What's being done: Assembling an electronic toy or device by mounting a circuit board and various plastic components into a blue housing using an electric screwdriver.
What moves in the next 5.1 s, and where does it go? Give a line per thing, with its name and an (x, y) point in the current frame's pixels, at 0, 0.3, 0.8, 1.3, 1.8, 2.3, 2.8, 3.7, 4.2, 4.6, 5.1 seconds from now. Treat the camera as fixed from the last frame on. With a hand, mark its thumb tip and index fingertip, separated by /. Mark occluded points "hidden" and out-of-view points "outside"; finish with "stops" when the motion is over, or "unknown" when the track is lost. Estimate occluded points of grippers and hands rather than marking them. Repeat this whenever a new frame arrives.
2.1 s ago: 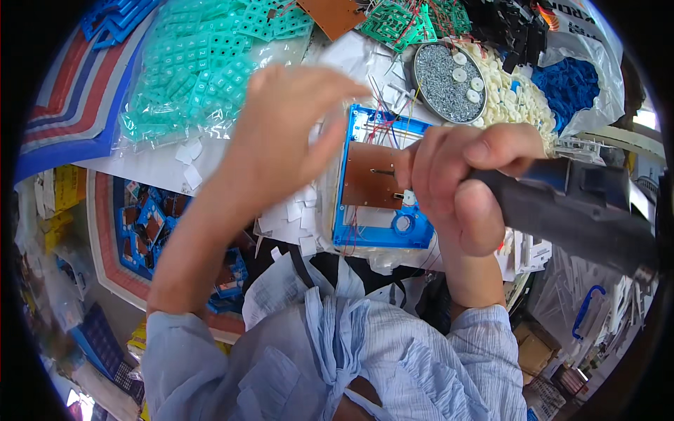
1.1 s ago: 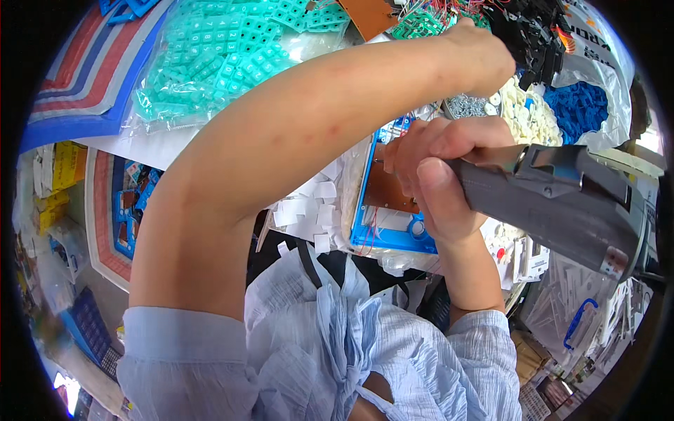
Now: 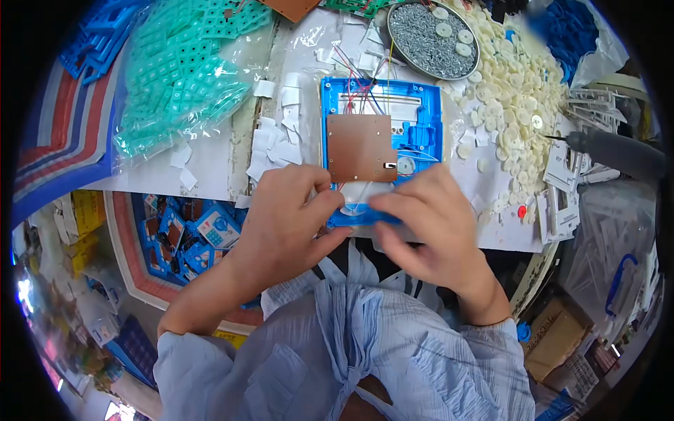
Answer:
left hand: (336, 230)/(339, 207) (331, 231)/(335, 208) (343, 213)/(346, 193) (343, 202)/(347, 190) (338, 196)/(343, 187) (335, 194)/(345, 186) (340, 196)/(343, 189) (341, 190)/(344, 184) (337, 198)/(342, 190) stops
right hand: (380, 229)/(380, 209) (374, 224)/(376, 214) (370, 191)/(371, 180) (369, 188)/(371, 183) (373, 186)/(375, 176) (374, 185)/(378, 177) (374, 186)/(378, 177) (375, 183)/(380, 176) (377, 186)/(381, 179) (375, 183)/(381, 179) (374, 186)/(376, 174)

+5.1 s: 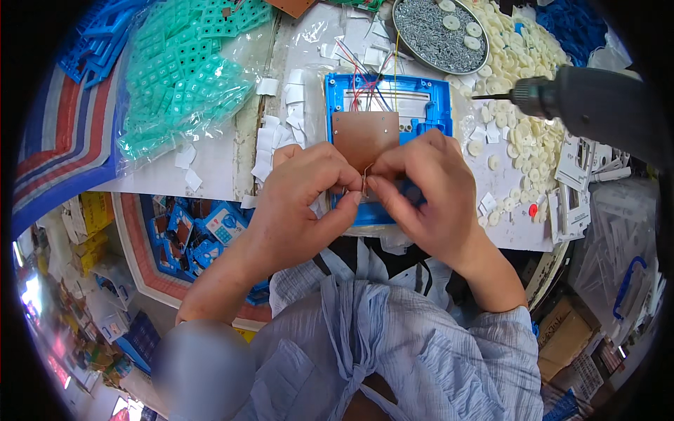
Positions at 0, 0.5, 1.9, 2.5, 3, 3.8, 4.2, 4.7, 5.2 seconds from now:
small metal connector with red wires: hidden hidden hidden hidden (331, 230) (313, 163) (339, 152) (414, 201) (435, 182)
left hand: (347, 198)/(351, 194) (353, 195)/(357, 186) (356, 194)/(354, 190) (355, 199)/(348, 198) (334, 236)/(330, 226) (335, 169)/(351, 186) (351, 174)/(360, 181) (397, 212)/(406, 197) (323, 219)/(343, 191)
right hand: (381, 185)/(383, 173) (383, 209)/(382, 193) (395, 216)/(381, 189) (392, 240)/(378, 203) (387, 233)/(361, 189) (392, 248)/(375, 203) (381, 231)/(367, 194) (429, 207)/(422, 181) (447, 194)/(447, 185)

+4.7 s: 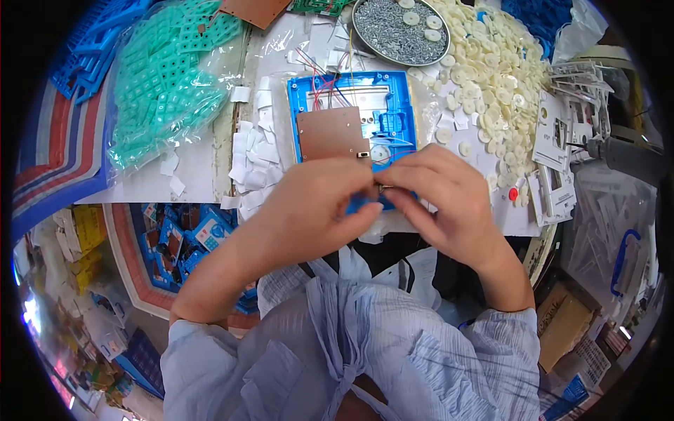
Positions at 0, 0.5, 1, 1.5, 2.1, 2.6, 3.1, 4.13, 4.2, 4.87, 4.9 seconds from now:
small metal connector with red wires: (381, 188) (402, 171) (393, 207) (404, 205) (407, 200) hidden hidden hidden hidden hidden hidden
left hand: (367, 201)/(374, 186) (300, 215)/(315, 186) (346, 230)/(364, 213) (369, 231)/(395, 212) (376, 230)/(394, 211) (316, 96)/(309, 83) (333, 96)/(323, 79) (323, 161)/(358, 119) (326, 165)/(361, 125) (333, 195)/(355, 159) (332, 197)/(354, 161)
right hand: (397, 194)/(385, 167) (416, 181)/(414, 172) (401, 217)/(400, 210) (412, 211)/(412, 203) (416, 205)/(418, 196) (345, 97)/(359, 98) (350, 94)/(362, 92) (367, 155)/(361, 153) (371, 163)/(366, 161) (338, 88)/(320, 82) (349, 100)/(332, 94)

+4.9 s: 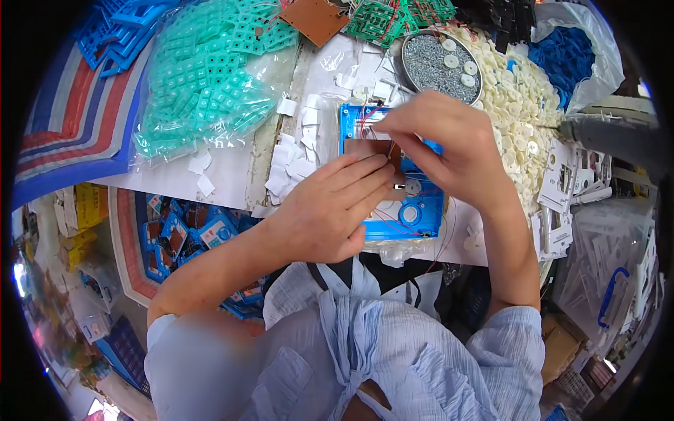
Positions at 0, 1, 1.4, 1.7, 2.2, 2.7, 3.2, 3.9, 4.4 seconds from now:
left hand: (362, 220)/(387, 189) (355, 110)/(353, 106) (378, 116)/(377, 110) (391, 128)/(395, 122) (390, 139)/(394, 130) (391, 141)/(392, 133) (405, 151)/(405, 146) (391, 137)/(400, 117) (387, 134)/(386, 127)
right hand: (398, 135)/(386, 128) (434, 152)/(435, 147) (419, 150)/(424, 149) (427, 178)/(425, 172) (419, 163)/(421, 155) (422, 163)/(421, 153) (423, 185)/(416, 164) (418, 184)/(415, 161) (417, 184)/(411, 156)

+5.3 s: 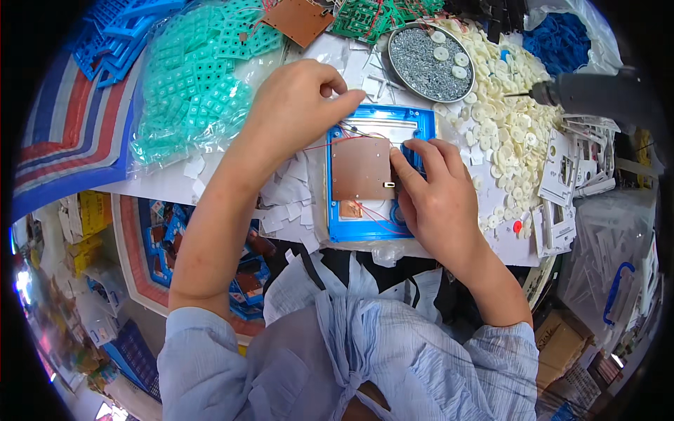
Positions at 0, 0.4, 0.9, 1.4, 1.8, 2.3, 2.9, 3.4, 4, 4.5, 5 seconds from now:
small wired metal switch: hidden hidden (375, 127) (375, 133) (379, 138) (381, 140) stops
left hand: (355, 101)/(331, 91) (354, 116)/(355, 106) (360, 136)/(359, 123) (369, 145)/(363, 138) (370, 149)/(366, 140) (367, 151)/(365, 141) (370, 151)/(368, 141) (368, 151)/(369, 142) (371, 148)/(372, 142) (368, 150)/(368, 143) (366, 149)/(367, 146)
right hand: (405, 188)/(399, 151) (413, 179)/(405, 148) (388, 136)/(391, 128) (394, 148)/(397, 132) (388, 151)/(395, 144) (386, 150)/(396, 141) (389, 152)/(396, 141) (391, 150)/(398, 142) (389, 155)/(396, 149) stops

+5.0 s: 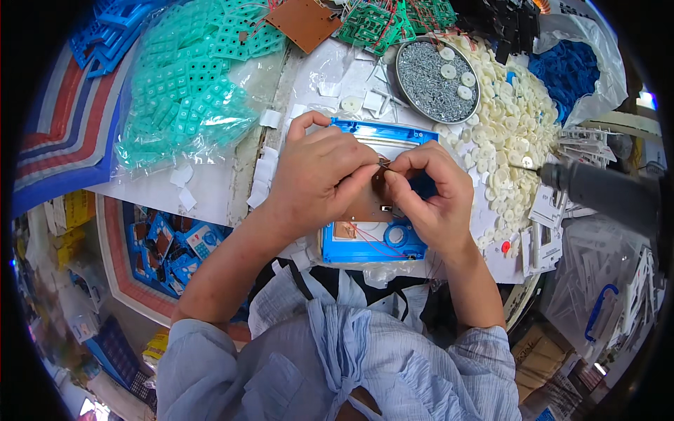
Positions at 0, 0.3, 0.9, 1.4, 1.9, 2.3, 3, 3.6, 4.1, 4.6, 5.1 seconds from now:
small wired metal switch: (383, 162) (378, 162) (377, 164) (379, 165) (378, 161) (381, 162) (379, 163) (378, 164) (367, 161) hidden hidden
left hand: (364, 168)/(366, 166) (364, 170)/(365, 163) (362, 170)/(363, 165) (364, 173)/(364, 168) (361, 174)/(359, 170) (364, 174)/(361, 170) (362, 173)/(363, 165) (362, 172)/(363, 165) (355, 171)/(355, 164) (363, 180)/(363, 171) (355, 165)/(354, 158)
right hand: (388, 179)/(394, 169) (383, 188)/(389, 162) (384, 187)/(387, 167) (392, 183)/(393, 166) (394, 183)/(404, 170) (387, 174)/(398, 169) (393, 184)/(400, 170) (398, 206)/(402, 158) (411, 147)/(416, 98) outside outside

